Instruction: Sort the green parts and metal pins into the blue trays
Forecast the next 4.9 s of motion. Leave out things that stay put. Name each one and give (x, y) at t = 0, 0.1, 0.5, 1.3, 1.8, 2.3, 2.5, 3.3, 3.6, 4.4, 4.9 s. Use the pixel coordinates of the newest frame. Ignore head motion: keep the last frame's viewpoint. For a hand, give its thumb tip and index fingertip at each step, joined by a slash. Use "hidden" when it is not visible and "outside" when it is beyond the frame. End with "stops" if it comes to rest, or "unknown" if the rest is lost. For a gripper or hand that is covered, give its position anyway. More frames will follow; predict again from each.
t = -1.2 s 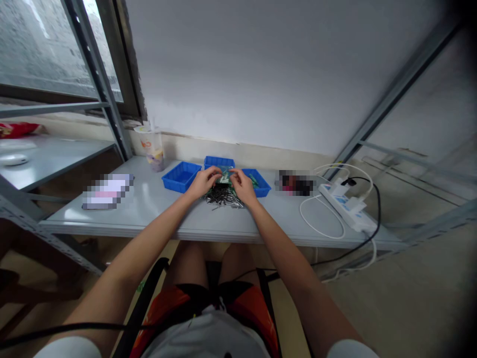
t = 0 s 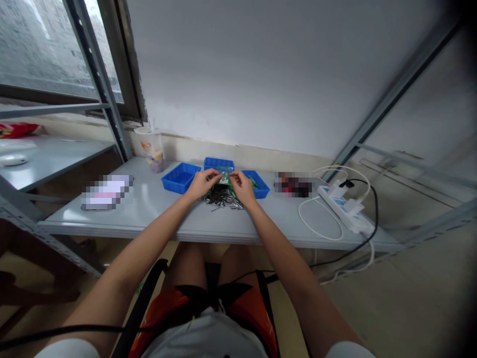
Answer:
small green part in clear packet: (225, 178) (224, 178) (225, 178) (225, 175) (228, 176) (225, 182) (224, 180) (252, 178) (253, 179) (255, 184) (255, 184)
left hand: (221, 177)/(221, 177) (220, 176)/(220, 172) (222, 179)/(220, 164) (222, 177)/(222, 175) (224, 179)/(226, 178) (223, 181)/(221, 182) (222, 179)/(220, 180) (217, 190)/(220, 187) (211, 191)/(220, 186) (209, 187)/(216, 185) (221, 179)/(224, 179)
right hand: (231, 177)/(229, 176) (231, 177)/(230, 176) (231, 177)/(231, 176) (227, 180)/(226, 176) (227, 180)/(227, 175) (229, 181)/(227, 175) (228, 180)/(228, 175) (251, 173)/(248, 171) (243, 176)/(239, 173) (231, 184)/(226, 183) (224, 184)/(224, 178)

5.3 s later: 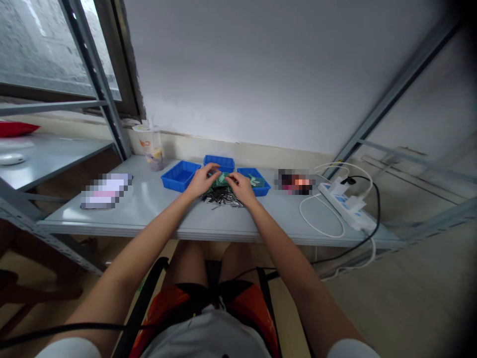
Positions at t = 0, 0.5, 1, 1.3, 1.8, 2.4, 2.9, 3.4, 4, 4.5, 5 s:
left hand: (221, 174)/(222, 169) (220, 170)/(220, 178) (222, 180)/(222, 179) (222, 179)/(222, 179) (220, 177)/(222, 176) stops

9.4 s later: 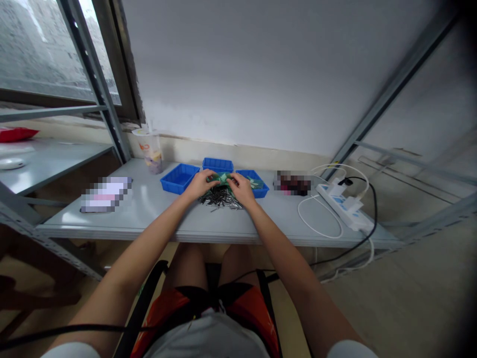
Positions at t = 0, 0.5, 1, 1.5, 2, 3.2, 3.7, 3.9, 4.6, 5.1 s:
small green part in clear packet: (223, 179) (224, 179) (223, 179) (222, 179) (222, 178) (248, 178) (251, 179) (251, 179) hidden hidden
small green part in clear packet: hidden hidden hidden hidden hidden hidden hidden (229, 183) (228, 167) (222, 171)
left hand: (220, 182)/(218, 179) (219, 181)/(218, 180) (219, 181)/(217, 182) (218, 181)/(217, 182) (218, 179)/(217, 180) (214, 186)/(216, 185) (214, 182)/(217, 181) (216, 183)/(219, 182) (220, 168)/(222, 169) (216, 172)/(215, 172)
right hand: (227, 179)/(226, 178) (229, 179)/(226, 176) (228, 180)/(226, 178) (227, 179)/(227, 183) (227, 179)/(227, 184) (248, 173)/(248, 175) (231, 187)/(230, 185) (235, 182)/(231, 180) (234, 158)/(234, 157) (232, 166)/(231, 166)

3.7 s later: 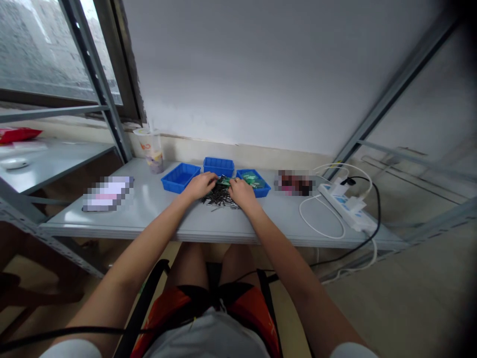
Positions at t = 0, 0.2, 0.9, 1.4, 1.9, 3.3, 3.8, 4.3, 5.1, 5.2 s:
small green part in clear packet: hidden (230, 183) (229, 167) (222, 171) (221, 171) (220, 172) (218, 175) stops
left hand: (215, 182)/(218, 181) (217, 182)/(220, 182) (221, 168)/(223, 169) (217, 172)/(216, 172) (219, 176)/(219, 174) (217, 173)/(215, 174) (215, 177)/(217, 168) (215, 179)/(220, 175) (216, 179)/(216, 179) (217, 179)/(216, 179)
right hand: (232, 187)/(231, 185) (236, 182)/(232, 180) (235, 158)/(235, 157) (233, 165)/(232, 166) (226, 170)/(227, 172) (224, 173)/(223, 169) (222, 178)/(224, 178) stops

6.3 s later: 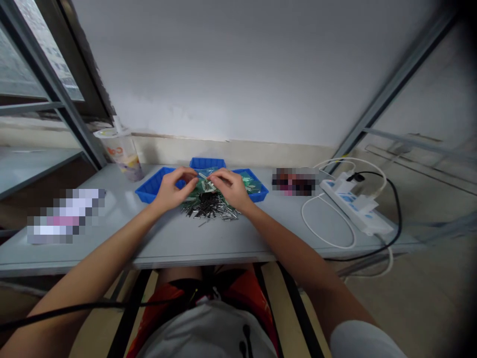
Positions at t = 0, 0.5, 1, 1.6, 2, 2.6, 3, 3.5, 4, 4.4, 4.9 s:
small green part in clear packet: (203, 180) (205, 179) (203, 179) (208, 176) (210, 175) (205, 179) (209, 173) (208, 180) (242, 178) hidden hidden
left hand: (198, 180)/(197, 174) (201, 183)/(197, 191) (201, 187)/(202, 190) (201, 181)/(200, 182) (203, 181)/(204, 183) (202, 177)/(200, 164) (205, 184)/(211, 178) (203, 181)/(201, 180) (200, 191)/(204, 189) (191, 194)/(193, 197) (191, 194)/(191, 198)
right hand: (211, 177)/(208, 180) (211, 180)/(208, 177) (209, 181)/(207, 178) (213, 177)/(213, 180) (214, 176)/(215, 175) (210, 180)/(209, 178) (207, 181)/(207, 173) (212, 177)/(209, 176) (239, 173)/(241, 177) (227, 179)/(226, 179) (220, 191)/(216, 188)

